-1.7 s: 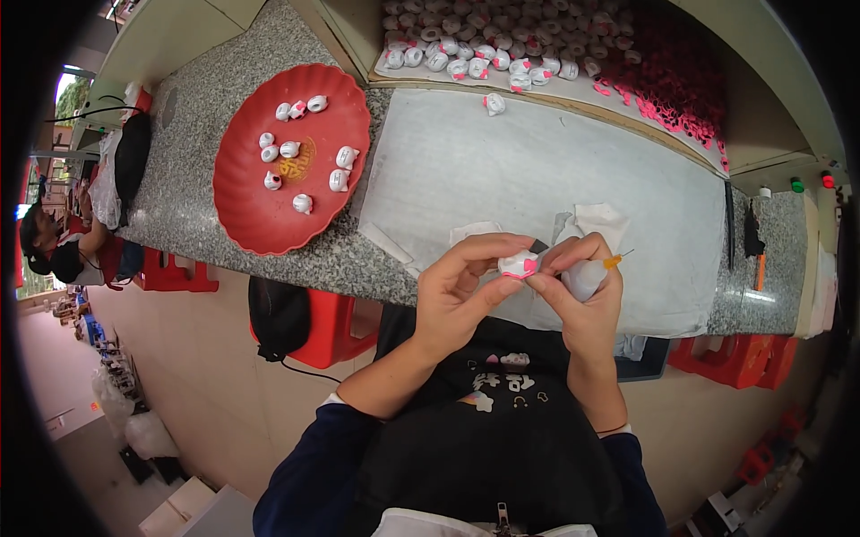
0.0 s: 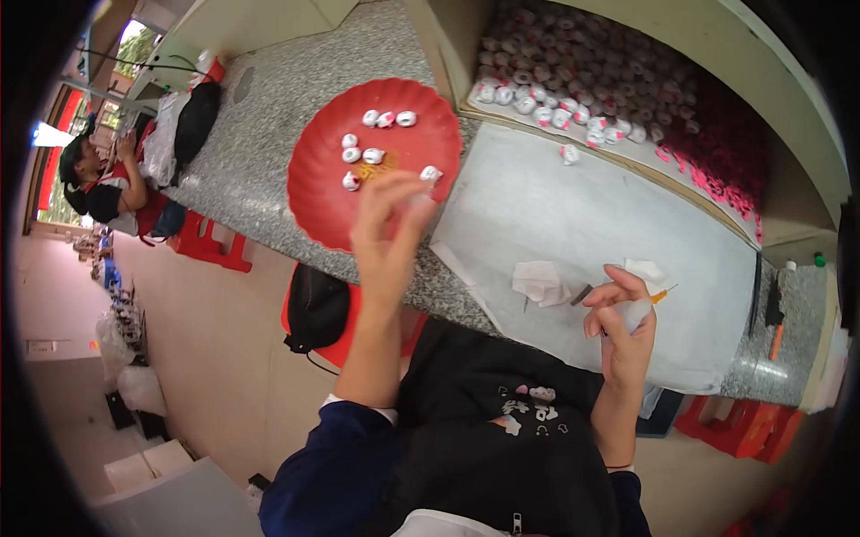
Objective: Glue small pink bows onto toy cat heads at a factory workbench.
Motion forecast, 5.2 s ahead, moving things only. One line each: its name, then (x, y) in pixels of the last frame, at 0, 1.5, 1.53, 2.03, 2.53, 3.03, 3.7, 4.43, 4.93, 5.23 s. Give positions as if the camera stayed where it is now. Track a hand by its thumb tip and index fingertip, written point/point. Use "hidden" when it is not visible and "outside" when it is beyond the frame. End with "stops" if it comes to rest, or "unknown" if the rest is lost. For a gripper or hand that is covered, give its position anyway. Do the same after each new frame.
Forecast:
glue bottle with orange nozzle: (629, 314) (632, 383) (632, 383) (631, 383) (629, 381) (625, 378) (691, 200) (673, 288) (627, 329) (625, 322)
white toy cat head: (419, 204) (329, 179) stops
white toy cat head: (570, 154) (573, 293) (573, 293) (571, 296) (576, 300) (579, 296) (531, 252) (542, 265) (565, 291) (571, 294)
tiny pink toy sunglasses: hidden hidden hidden hidden hidden hidden hidden (636, 262) (571, 315) (568, 307)
left hand: (435, 208)/(433, 188) (564, 313)/(568, 272) (564, 314)/(568, 272) (560, 316)/(567, 273) (567, 320)/(574, 277) (566, 316)/(582, 284) (525, 273)/(522, 230) (539, 290)/(539, 243) (549, 310)/(564, 279) (556, 313)/(568, 283)
right hand: (597, 310)/(606, 271) (599, 399)/(656, 380) (600, 399)/(657, 379) (597, 397)/(652, 382) (595, 395)/(651, 379) (577, 393)/(644, 378) (679, 198)/(686, 187) (640, 273)/(650, 272) (581, 322)/(590, 315) (579, 312)/(589, 309)

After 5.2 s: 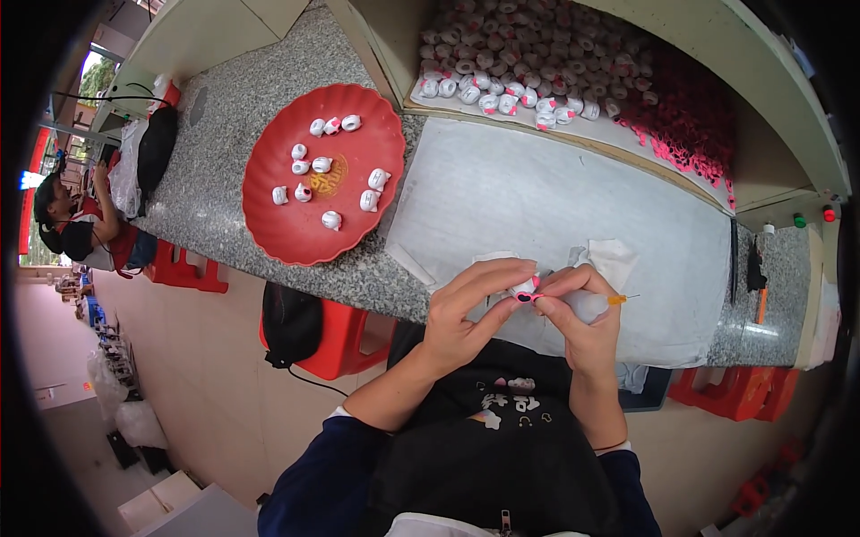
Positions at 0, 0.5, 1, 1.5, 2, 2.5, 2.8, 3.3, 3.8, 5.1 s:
glue bottle with orange nozzle: (591, 306) (565, 309) (575, 298) (581, 301) (554, 288) (601, 305) (635, 315) (637, 303) (631, 359) (601, 369)
white toy cat head: (525, 285) (524, 292) (530, 286) (523, 301) (494, 294) (340, 235) (282, 212) stops
white toy cat head: (544, 119) (544, 119) (544, 119) (544, 119) (544, 119) (544, 119) (549, 116) (550, 243) (530, 282) (532, 291)
left hand: (517, 304)/(525, 273) (512, 309)/(519, 279) (518, 302)/(524, 269) (521, 317)/(529, 284) (497, 305)/(503, 281) (350, 181)/(338, 161) (547, 120)/(537, 104) (544, 263)/(552, 233) (525, 302)/(526, 258) (525, 313)/(527, 268)
right hand: (541, 301)/(550, 296) (520, 314)/(537, 273) (533, 298)/(539, 270) (532, 312)/(539, 286) (515, 299)/(519, 278) (565, 310)/(576, 270) (620, 327)/(642, 283) (631, 320)/(640, 275) (613, 370)/(655, 344) (569, 387)/(621, 365)

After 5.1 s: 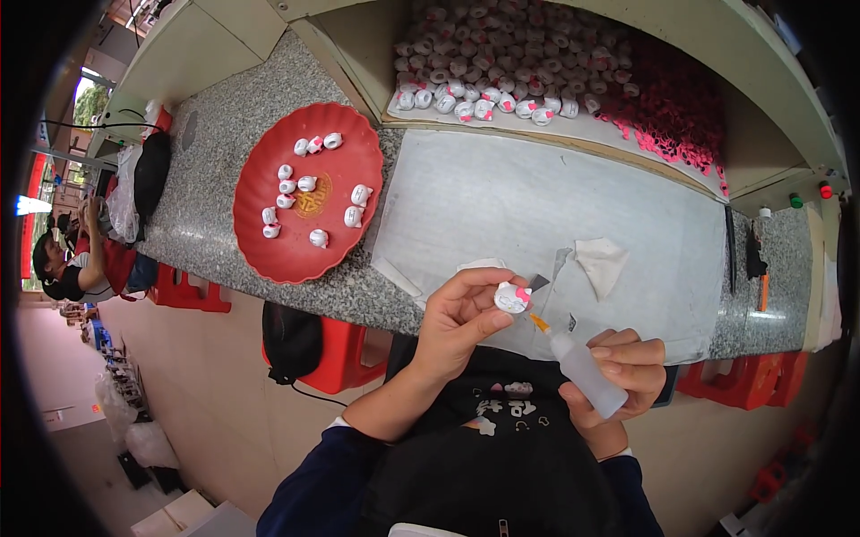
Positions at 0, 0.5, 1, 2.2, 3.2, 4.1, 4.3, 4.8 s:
glue bottle with orange nozzle: (586, 373) (587, 375) (584, 376) (626, 307) (645, 138) (591, 294) (588, 305) (579, 303)
white toy cat head: (512, 297) (513, 297) (511, 296) (476, 268) (470, 265) (498, 275) (506, 282) (519, 288)
tiny pink toy sunglasses: hidden hidden hidden hidden (624, 129) (543, 291) (532, 304) (519, 300)
left hand: (508, 319)/(507, 274) (509, 319)/(508, 274) (510, 319)/(506, 277) (477, 292)/(467, 249) (475, 287)/(466, 242) (502, 298)/(491, 255) (505, 300)/(499, 265) (511, 311)/(513, 287)
right hand: (553, 393)/(607, 368) (555, 395)/(609, 369) (549, 399)/(604, 370) (607, 316)/(636, 293) (625, 134)/(626, 121) (543, 300)/(550, 286) (539, 310)/(551, 298) (530, 305)/(542, 296)

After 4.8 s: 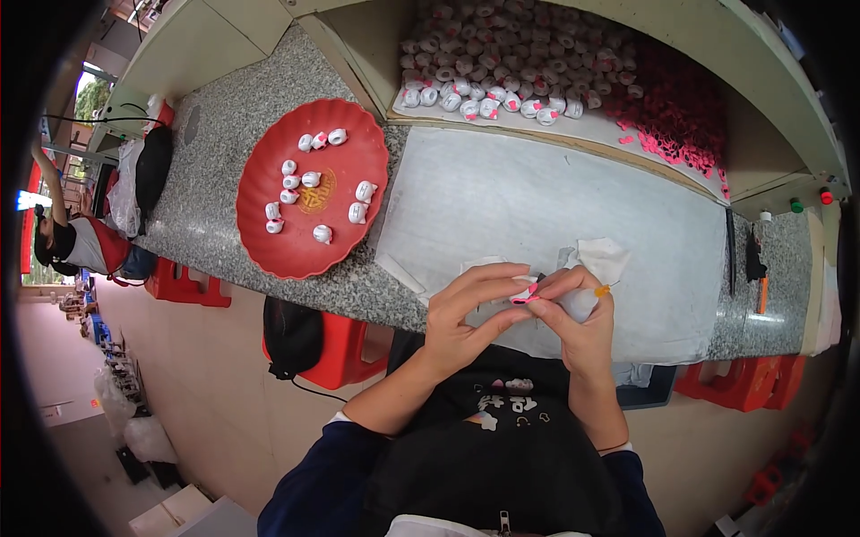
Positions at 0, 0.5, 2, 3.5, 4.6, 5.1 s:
glue bottle with orange nozzle: (582, 302) (560, 305) (556, 301) (607, 314) (582, 356) (576, 359)
white toy cat head: (524, 286) (516, 296) (512, 298) (296, 227) stops
white toy cat head: (547, 115) (547, 115) (547, 115) hidden (502, 289) (502, 290)
tiny pink toy sunglasses: (523, 298) (514, 307) (508, 309) hidden hidden hidden
left hand: (515, 309)/(518, 285) (502, 314)/(508, 282) (501, 317)/(504, 288) (540, 116)/(549, 107) (501, 307)/(499, 266) (500, 310)/(500, 266)
right hand: (533, 303)/(546, 294) (512, 315)/(520, 275) (515, 311)/(515, 286) (595, 332)/(610, 296) (544, 369)/(599, 344) (534, 372)/(591, 350)

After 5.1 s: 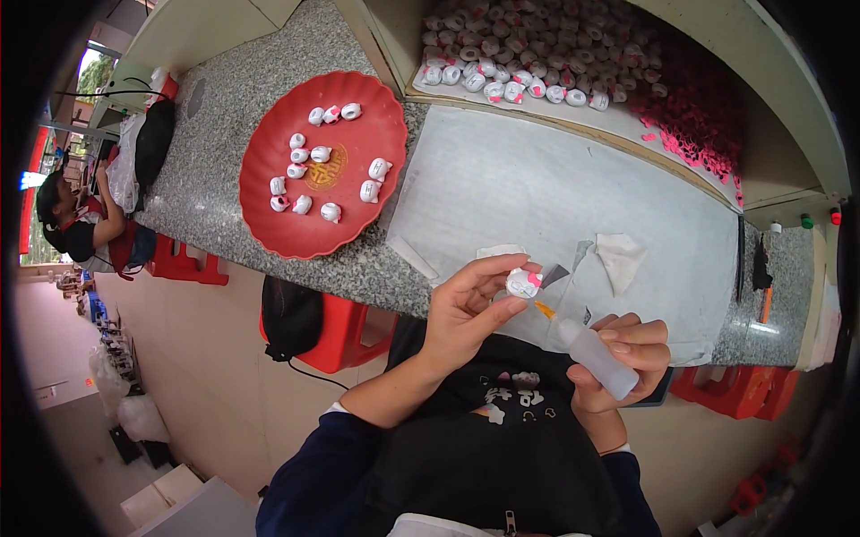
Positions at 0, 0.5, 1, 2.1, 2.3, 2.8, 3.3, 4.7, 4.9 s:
glue bottle with orange nozzle: (598, 358) (601, 358) (597, 358) (675, 161) (661, 162) (616, 283) (581, 294) (566, 294) (567, 291)
white toy cat head: (523, 282) (522, 282) (526, 285) (490, 251) (485, 246) (502, 256) (516, 273) (521, 285) (521, 285)
tiny pink toy sunglasses: hidden hidden hidden hidden hidden (568, 265) (522, 288) stops
left hand: (519, 303)/(521, 257) (519, 304)/(521, 258) (523, 308)/(526, 264) (486, 273)/(478, 226) (490, 268)/(482, 225) (505, 274)/(500, 231) (510, 291)/(516, 256) (510, 302)/(518, 269) (511, 301)/(516, 267)
right hand: (553, 370)/(614, 350) (564, 376)/(618, 348) (561, 372)/(615, 349) (662, 168)/(668, 150) (654, 162)/(656, 148) (578, 274)/(587, 264) (535, 294)/(543, 286) (527, 298)/(532, 270) (527, 299)/(529, 270)

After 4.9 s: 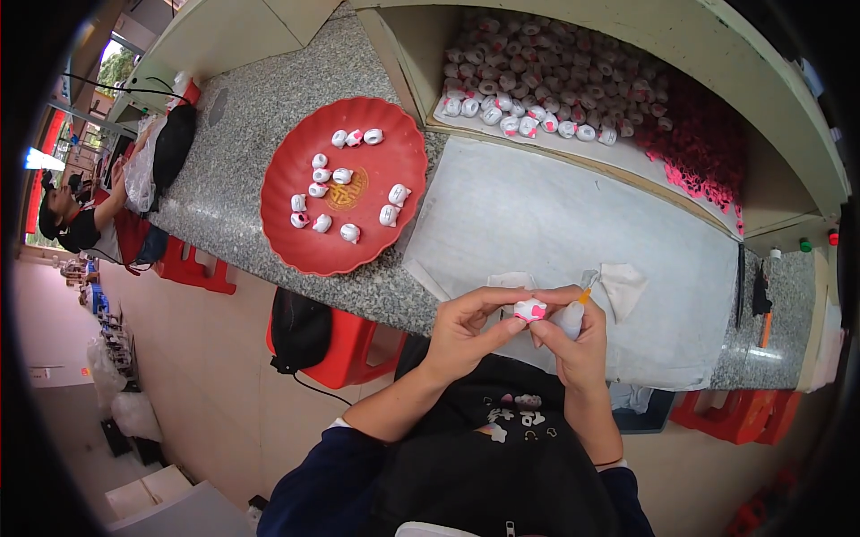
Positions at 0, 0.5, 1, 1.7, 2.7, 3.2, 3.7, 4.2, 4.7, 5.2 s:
glue bottle with orange nozzle: (571, 317) (575, 324) (573, 324) (619, 340) (577, 326) (632, 317) (560, 363) (665, 332) (661, 333) (633, 330)
white toy cat head: (529, 310) (533, 324) (532, 322) (527, 303) (531, 310) (518, 309) (517, 310) (517, 302) (391, 206) (341, 225)
crumpled white wiping tissue: (622, 286) (622, 286) (622, 286) (587, 312) (625, 301) (617, 300) (537, 316) (631, 310) (605, 299) (605, 299)
left hand: (519, 325)/(525, 294) (518, 339)/(527, 310) (518, 341)/(528, 309) (515, 314)/(521, 290) (521, 322)/(527, 291) (520, 322)/(523, 297) (520, 328)/(521, 292) (515, 316)/(520, 290) (403, 221)/(396, 196) (564, 135)/(577, 122)
right hand: (534, 324)/(537, 297) (537, 335)/(541, 309) (538, 336)/(540, 308) (588, 324)/(594, 310) (541, 326)/(545, 299) (627, 314)/(633, 302) (535, 338)/(541, 324) (637, 321)/(645, 310) (643, 319)/(652, 302) (617, 339)/(648, 306)

